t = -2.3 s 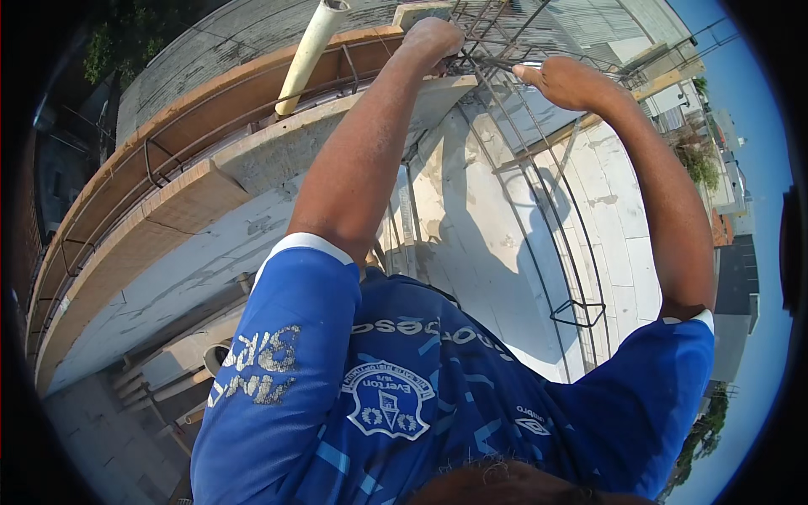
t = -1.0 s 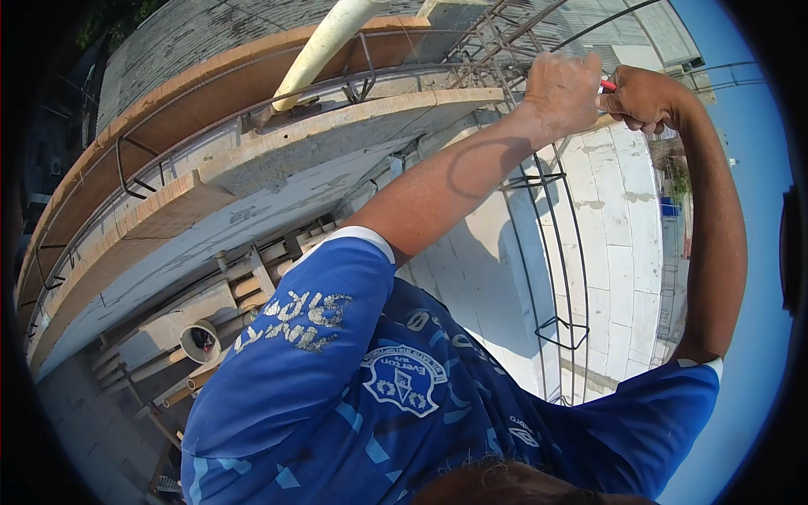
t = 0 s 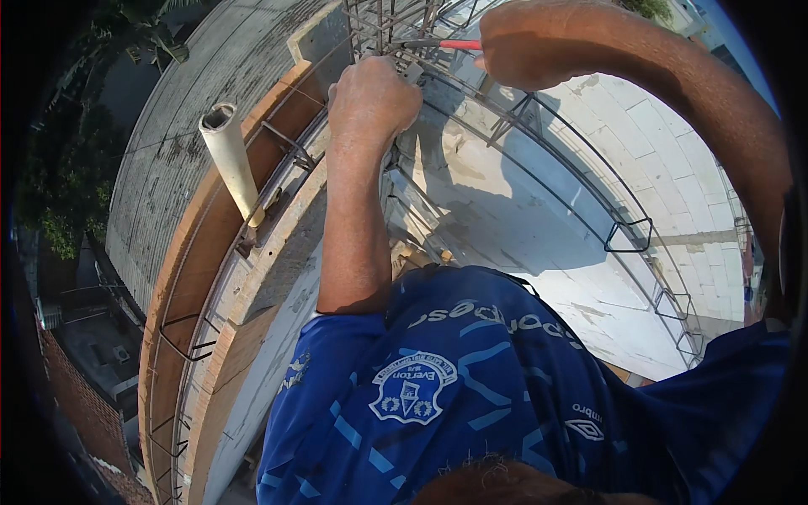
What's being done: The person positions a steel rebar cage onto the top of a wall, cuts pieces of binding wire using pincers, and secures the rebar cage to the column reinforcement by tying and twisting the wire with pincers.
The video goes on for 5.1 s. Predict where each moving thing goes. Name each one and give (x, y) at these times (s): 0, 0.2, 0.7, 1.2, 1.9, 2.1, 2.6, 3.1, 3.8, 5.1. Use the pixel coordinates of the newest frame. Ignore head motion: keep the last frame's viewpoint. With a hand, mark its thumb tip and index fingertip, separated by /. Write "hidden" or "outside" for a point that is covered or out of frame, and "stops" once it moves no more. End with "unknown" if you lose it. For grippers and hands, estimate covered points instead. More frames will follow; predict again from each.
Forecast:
red-handled pincers: (444, 44) (459, 68) (461, 85) (513, 52) (523, 28) (509, 24) (503, 24) (470, 61) (473, 75) (515, 10)
left hand: (398, 87)/(388, 78) (397, 91)/(387, 83) (397, 92)/(387, 84) (495, 76)/(493, 26) (510, 47)/(505, 25) (494, 45)/(482, 22) (483, 39)/(477, 21) (403, 103)/(383, 66) (389, 106)/(385, 73) (502, 31)/(491, 8)
right hand: (502, 76)/(531, 63) (493, 112)/(522, 100) (483, 141)/(522, 140) (514, 76)/(552, 93) (530, 17)/(529, 6) (541, 48)/(559, 39) (525, 14)/outside (498, 88)/(532, 108) (501, 103)/(530, 115) (562, 53)/(562, 36)

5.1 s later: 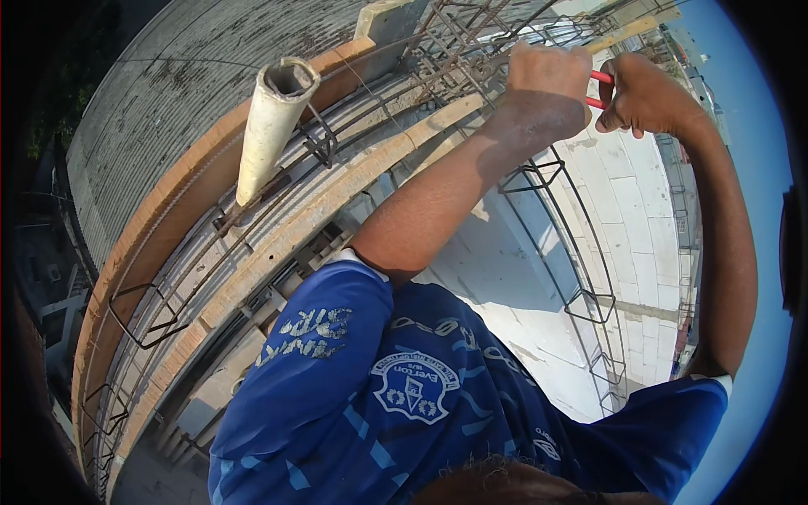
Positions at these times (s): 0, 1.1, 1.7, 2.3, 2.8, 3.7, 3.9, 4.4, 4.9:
red-handled pincers: (592, 88) (588, 90) (592, 97) (591, 97) (576, 75) (669, 173) (682, 241) (660, 300) (657, 363)
left hand: (570, 101)/(571, 76) (575, 94)/(567, 67) (565, 114)/(559, 101) (567, 101)/(564, 86) (558, 94)/(558, 77) (464, 100)/(450, 77) (460, 93)/(444, 53) (458, 92)/(447, 65) (535, 136)/(535, 72)
right hand: (612, 146)/(618, 130) (592, 106)/(612, 105) (601, 89)/(607, 86) (609, 78)/(605, 69) (583, 85)/(599, 84) (669, 209)/(662, 213) (674, 280)/(662, 266) (645, 329)/(633, 317) (640, 370)/(628, 351)

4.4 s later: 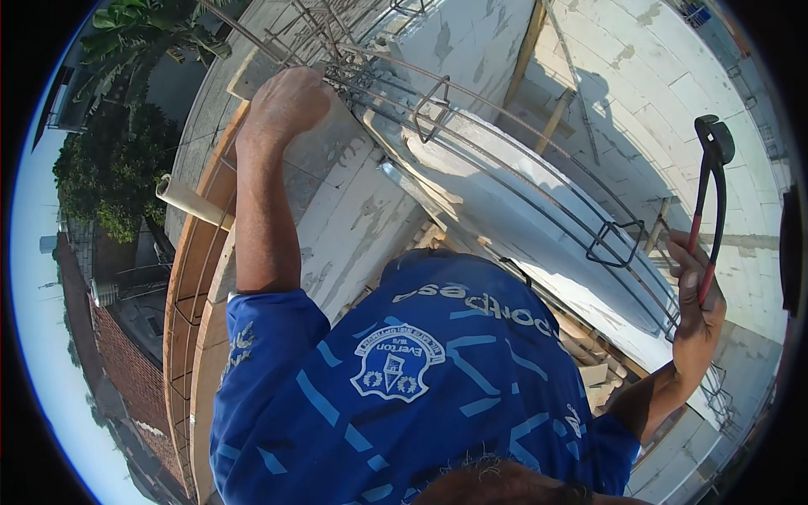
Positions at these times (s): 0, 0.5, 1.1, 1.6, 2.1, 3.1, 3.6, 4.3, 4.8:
red-handled pincers: (710, 208) (734, 324) (692, 318) (675, 361) (633, 420) (738, 333) (734, 296) (730, 283) (732, 270)
left hand: (327, 85)/(317, 69) (376, 78)/(345, 29) (527, 202)/(581, 153) (535, 212)/(575, 154) (535, 220)/(572, 151) (539, 215)/(579, 157) (543, 214)/(577, 158) (545, 216)/(574, 157) (571, 230)/(575, 159)
right hand: (692, 266)/(676, 247) (707, 336)/(691, 305) (665, 325)/(679, 324) (680, 351)/(685, 343) (627, 410)/(625, 401) (725, 328)/(729, 327) (717, 302)/(715, 317) (713, 302)/(713, 314) (717, 291)/(717, 302)

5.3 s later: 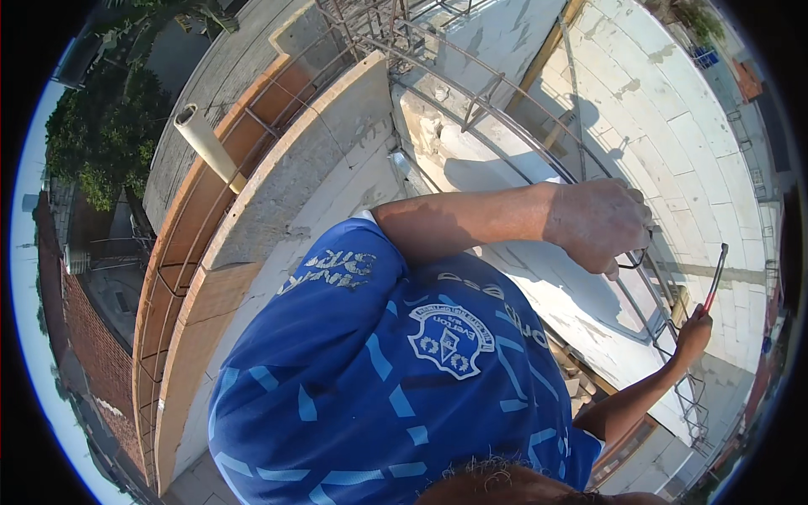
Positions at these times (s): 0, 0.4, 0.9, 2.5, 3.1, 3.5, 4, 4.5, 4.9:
red-handled pincers: (715, 285) (710, 287) (708, 283) hidden (710, 308) (705, 287) (708, 287) (730, 308) (687, 435)
left hand: (613, 268)/(624, 240) (522, 279)/(524, 265) (633, 433)/(662, 433) (445, 185)/(435, 173) (419, 175)/(419, 170) (468, 151)/(468, 153) (529, 271)/(525, 266) (603, 347)/(600, 334) (608, 353)/(606, 343)
right hand: (699, 306)/(698, 314) (697, 301)/(695, 313) (694, 301)/(693, 312) (695, 343)/(694, 343) (693, 323)/(693, 325) (695, 304)/(694, 308) (694, 304)/(692, 311) (711, 316)/(709, 316) (680, 417)/(679, 408)

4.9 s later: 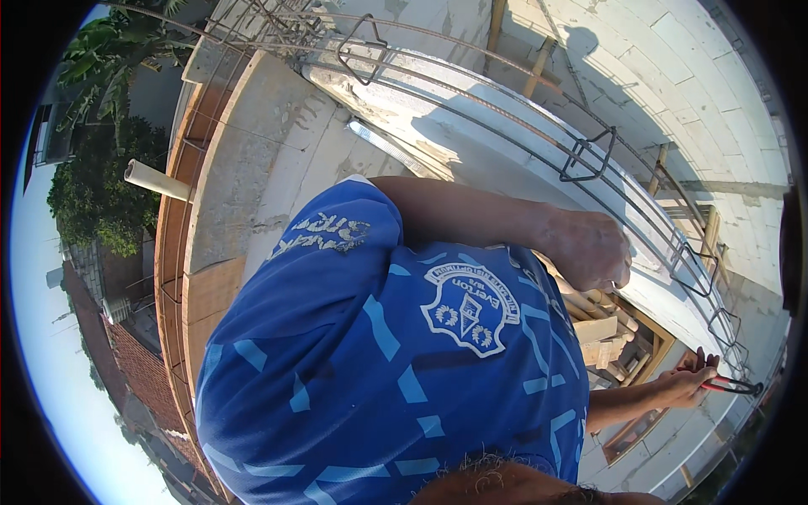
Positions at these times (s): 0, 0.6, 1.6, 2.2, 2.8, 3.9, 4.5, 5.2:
red-handled pincers: (723, 384) (567, 337) (574, 326) (575, 342) (497, 358) (525, 349) (706, 345) (708, 332)
left hand: (605, 290)/(602, 277) (638, 208)/(645, 147) (637, 222)/(658, 203) (632, 215)/(651, 197) (642, 207)/(650, 181) (641, 222)/(646, 191) (637, 216)/(649, 198) (720, 243)/(715, 234)
right hand: (715, 361)/(714, 348) (560, 329)/(555, 326) (566, 323)/(552, 328) (563, 341)/(560, 339) (491, 364)/(485, 366) (521, 349)/(512, 352) (713, 331)/(699, 334) (710, 314)/(700, 323)

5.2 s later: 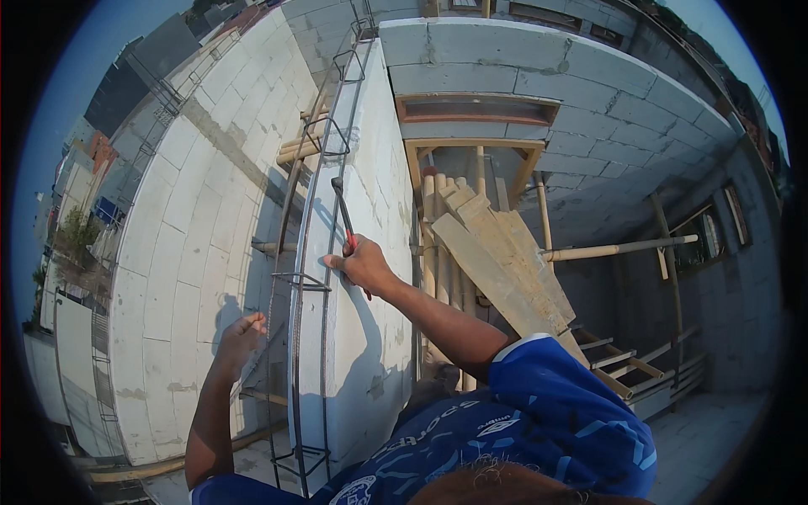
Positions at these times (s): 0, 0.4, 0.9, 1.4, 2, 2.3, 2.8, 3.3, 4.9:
red-handled pincers: (348, 231) (344, 236) (349, 233) (346, 235) (349, 236) (349, 237) (351, 237) (430, 172) (512, 335)
left hand: (259, 325)/(262, 317) (280, 270)/(295, 276) (319, 243)/(321, 249) (324, 249)/(329, 263) (317, 257)/(318, 263) (316, 259)/(320, 262) (314, 258)/(315, 262) (312, 256)/(313, 266) (309, 249)/(313, 257)
right hand: (328, 260)/(350, 256) (324, 265)/(347, 264) (330, 263)/(353, 260) (326, 265)/(350, 264) (322, 264)/(351, 266) (323, 265)/(348, 266) (324, 259)/(349, 262) (425, 220)/(423, 250) (510, 347)/(511, 348)

